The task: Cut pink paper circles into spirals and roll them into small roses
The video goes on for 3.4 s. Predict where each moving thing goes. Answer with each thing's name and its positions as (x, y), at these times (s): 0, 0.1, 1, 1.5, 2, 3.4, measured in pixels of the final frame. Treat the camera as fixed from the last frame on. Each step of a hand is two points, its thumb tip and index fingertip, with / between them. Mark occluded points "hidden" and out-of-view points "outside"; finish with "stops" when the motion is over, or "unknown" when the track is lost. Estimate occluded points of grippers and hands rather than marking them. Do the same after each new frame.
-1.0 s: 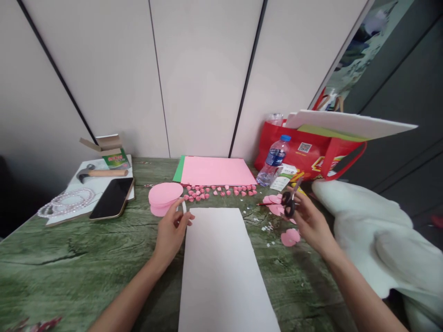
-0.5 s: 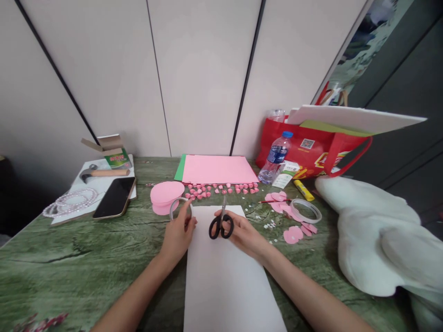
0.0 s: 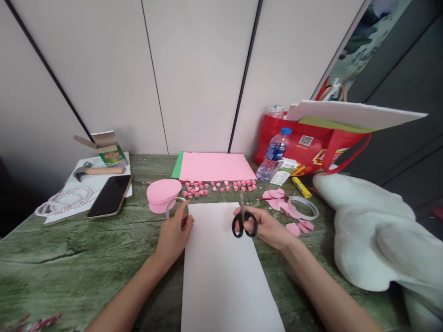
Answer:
black-handled scissors: (244, 218) (242, 217) (232, 196) (217, 204) (228, 194) (220, 212)
small white tape roll: (176, 209) (176, 210) (192, 205) (195, 209) stops
left hand: (191, 218)/(189, 201) (191, 218)/(190, 203) (199, 218)/(183, 191) (200, 225)/(195, 199) (203, 224)/(197, 199) (201, 222)/(199, 209)
right hand: (245, 231)/(235, 221) (244, 224)/(235, 216) (223, 209)/(224, 196) (211, 209)/(205, 202) (222, 207)/(219, 190) (222, 210)/(211, 201)

